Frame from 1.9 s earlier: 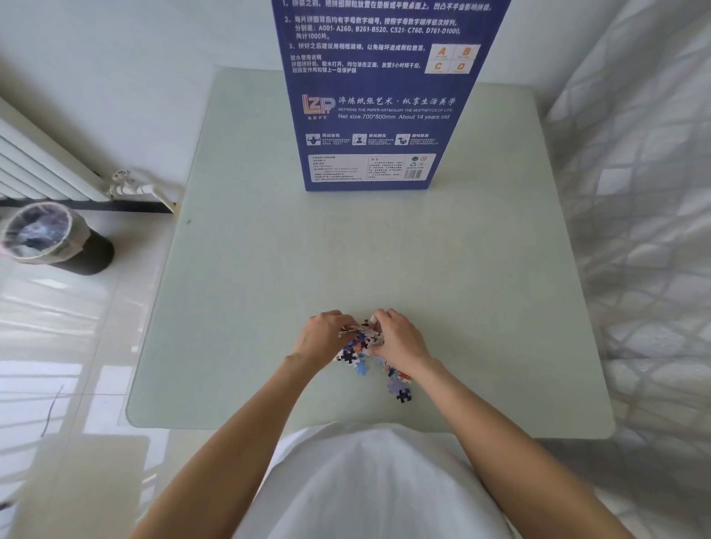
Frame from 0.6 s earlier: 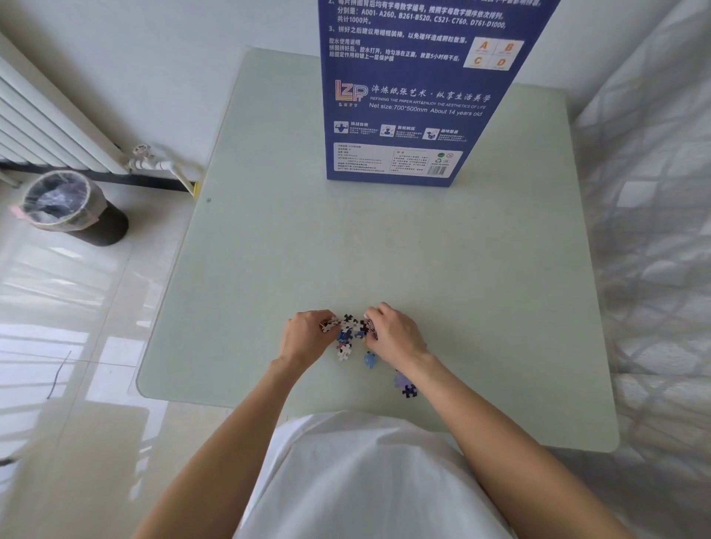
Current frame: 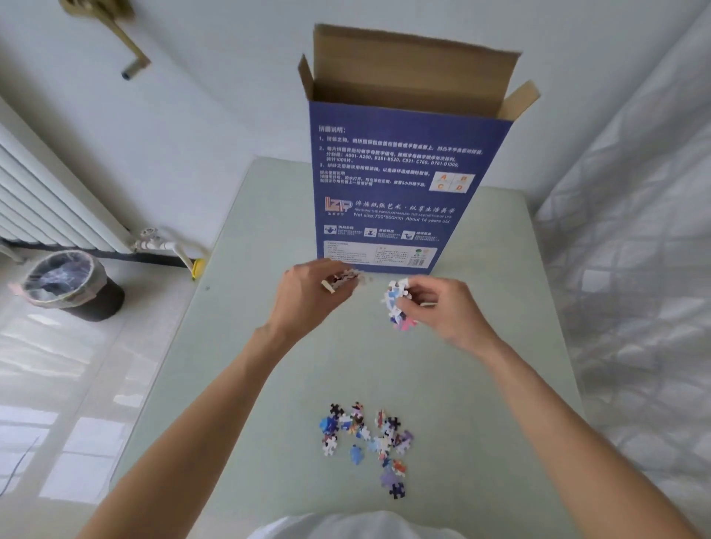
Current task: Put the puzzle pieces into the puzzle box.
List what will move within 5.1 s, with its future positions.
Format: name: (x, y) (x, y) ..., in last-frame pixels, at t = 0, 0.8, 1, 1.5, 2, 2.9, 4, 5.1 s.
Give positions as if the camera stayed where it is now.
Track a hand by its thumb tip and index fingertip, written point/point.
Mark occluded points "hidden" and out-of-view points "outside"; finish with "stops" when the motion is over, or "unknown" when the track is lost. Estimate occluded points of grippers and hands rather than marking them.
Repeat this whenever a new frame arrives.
bunch of puzzle pieces: (399, 303) (413, 88) (410, 106) hidden hidden hidden hidden hidden
bunch of puzzle pieces: (371, 438) (371, 438) (371, 438) (371, 438) (371, 438) (347, 438) (339, 431) (352, 421)
left hand: (353, 280)/(353, 274) (375, 91)/(373, 80) (382, 87)/(380, 89) (364, 163)/(374, 156) (338, 398)/(339, 364) (342, 455)/(334, 401) (348, 446)/(336, 408) (347, 416)/(347, 419)
right hand: (400, 303)/(395, 297) (420, 87)/(410, 83) (418, 100)/(404, 80) (413, 188)/(401, 180) (395, 436)/(410, 400) (370, 464)/(377, 443) (347, 441)/(351, 406) (352, 426)/(360, 410)

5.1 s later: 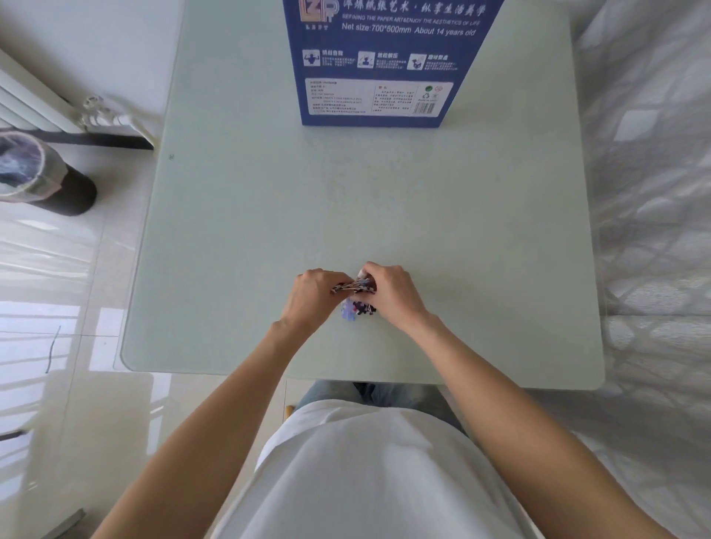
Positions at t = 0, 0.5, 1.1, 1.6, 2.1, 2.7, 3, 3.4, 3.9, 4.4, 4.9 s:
bunch of puzzle pieces: (355, 286) outside outside hidden hidden hidden hidden hidden hidden hidden hidden
small bunch of puzzle pieces: (349, 310) (349, 310) (349, 310) (349, 310) (349, 310) (339, 296) (340, 297) (339, 298) (340, 299) (339, 301) (346, 316)
small bunch of purple puzzle pieces: (366, 309) (366, 309) (366, 309) (366, 309) (366, 309) (363, 311) (366, 312) (358, 309) (361, 310) (362, 312) (350, 286)
left hand: (350, 288)/(349, 290) outside outside outside (354, 141)/(362, 120) (330, 306)/(338, 285) (337, 303)/(334, 287) (336, 305)/(333, 292) (338, 303)/(336, 286) (337, 304)/(335, 290) (350, 324)/(347, 304)
right hand: (355, 297)/(363, 281) outside outside outside (386, 193)/(378, 181) (363, 314)/(369, 291) (373, 316)/(374, 295) (366, 312)/(361, 294) (364, 313)/(362, 290) (361, 315)/(362, 304) (353, 293)/(348, 276)

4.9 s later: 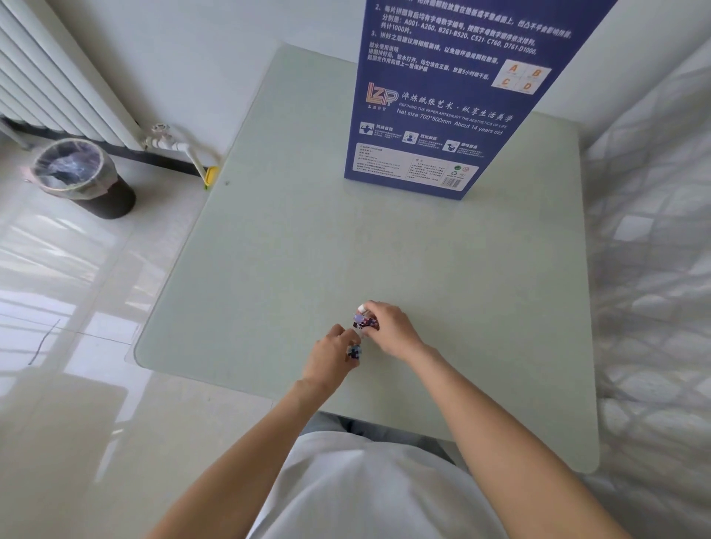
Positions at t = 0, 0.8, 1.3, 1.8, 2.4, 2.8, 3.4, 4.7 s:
small bunch of puzzle pieces: (353, 351) (344, 347) (357, 326) (357, 328) (359, 313) outside hidden hidden
small bunch of purple puzzle pieces: (366, 320) (365, 323) (397, 329) (397, 329) (411, 313) (526, 46) outside hidden
single pale puzzle piece: hidden hidden hidden hidden (391, 325) (466, 116) (437, 143) (404, 192)
left hand: (356, 359)/(357, 339) (347, 355)/(348, 341) (358, 333)/(359, 316) (358, 332)/(356, 319) (365, 322)/(360, 317) (461, 20)/(467, 8) outside (370, 103)/(349, 72)
right hand: (364, 329)/(362, 313) (364, 331)/(366, 314) (388, 334)/(392, 331) (389, 335)/(392, 332) (396, 324)/(400, 320) (483, 98)/(496, 71) outside (401, 206)/(403, 201)

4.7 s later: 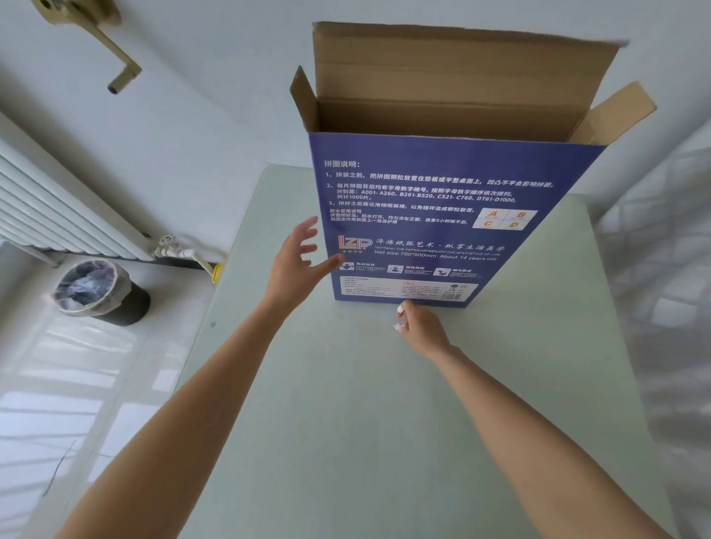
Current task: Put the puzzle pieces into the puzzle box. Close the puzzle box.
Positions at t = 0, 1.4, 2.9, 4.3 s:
blue jigsaw puzzle box: (427, 211) (426, 219) (428, 220) (425, 316)
left hand: (343, 253)/(319, 220) (325, 114)/(334, 100) (376, 165)/(376, 122) (351, 340)/(320, 308)
right hand: (400, 324)/(401, 317) (634, 109)/(648, 86) (571, 151)/(572, 148) (514, 391)/(539, 370)

